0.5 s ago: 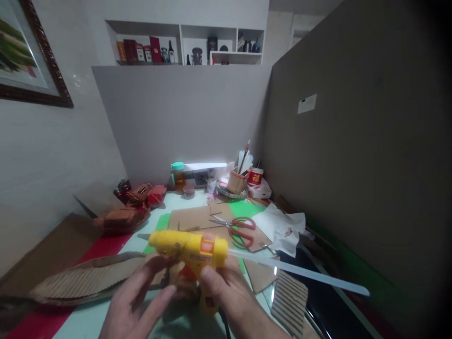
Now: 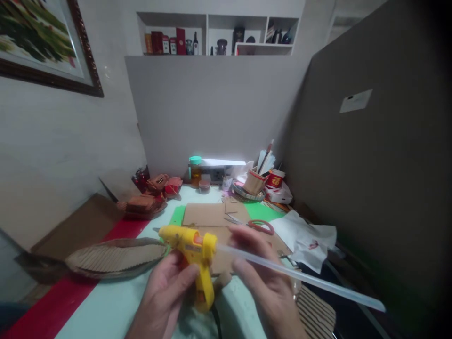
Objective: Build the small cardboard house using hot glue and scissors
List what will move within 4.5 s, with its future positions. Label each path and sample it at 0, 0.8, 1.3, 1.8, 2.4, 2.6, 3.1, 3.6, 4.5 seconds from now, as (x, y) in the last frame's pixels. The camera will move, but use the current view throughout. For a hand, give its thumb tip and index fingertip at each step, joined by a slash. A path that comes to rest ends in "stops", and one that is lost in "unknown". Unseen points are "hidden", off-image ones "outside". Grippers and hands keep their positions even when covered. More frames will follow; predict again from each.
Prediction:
yellow hot glue gun with glue stick: (194, 250) (195, 261) (191, 271) (185, 298) (181, 328) (183, 324) (187, 290) (245, 230) (252, 226)
small curved cardboard house piece: hidden hidden (179, 257) (179, 257) (179, 257) (179, 257) (179, 257) (179, 257) (181, 246)
left hand: (197, 257)/(198, 242) (207, 272)/(207, 252) (201, 278)/(198, 256) (131, 273)/(139, 252) (145, 327)/(162, 307) (150, 327)/(164, 316) (115, 255)/(129, 251) (155, 315)/(166, 282) (166, 260)/(171, 218)
right hand: (233, 254)/(229, 236) (229, 252)/(232, 263) (207, 309)/(207, 284) (199, 305)/(191, 281) (195, 328)/(182, 301) (199, 324)/(181, 303) (207, 303)/(198, 279) (234, 234)/(230, 235) (247, 233)/(233, 236)

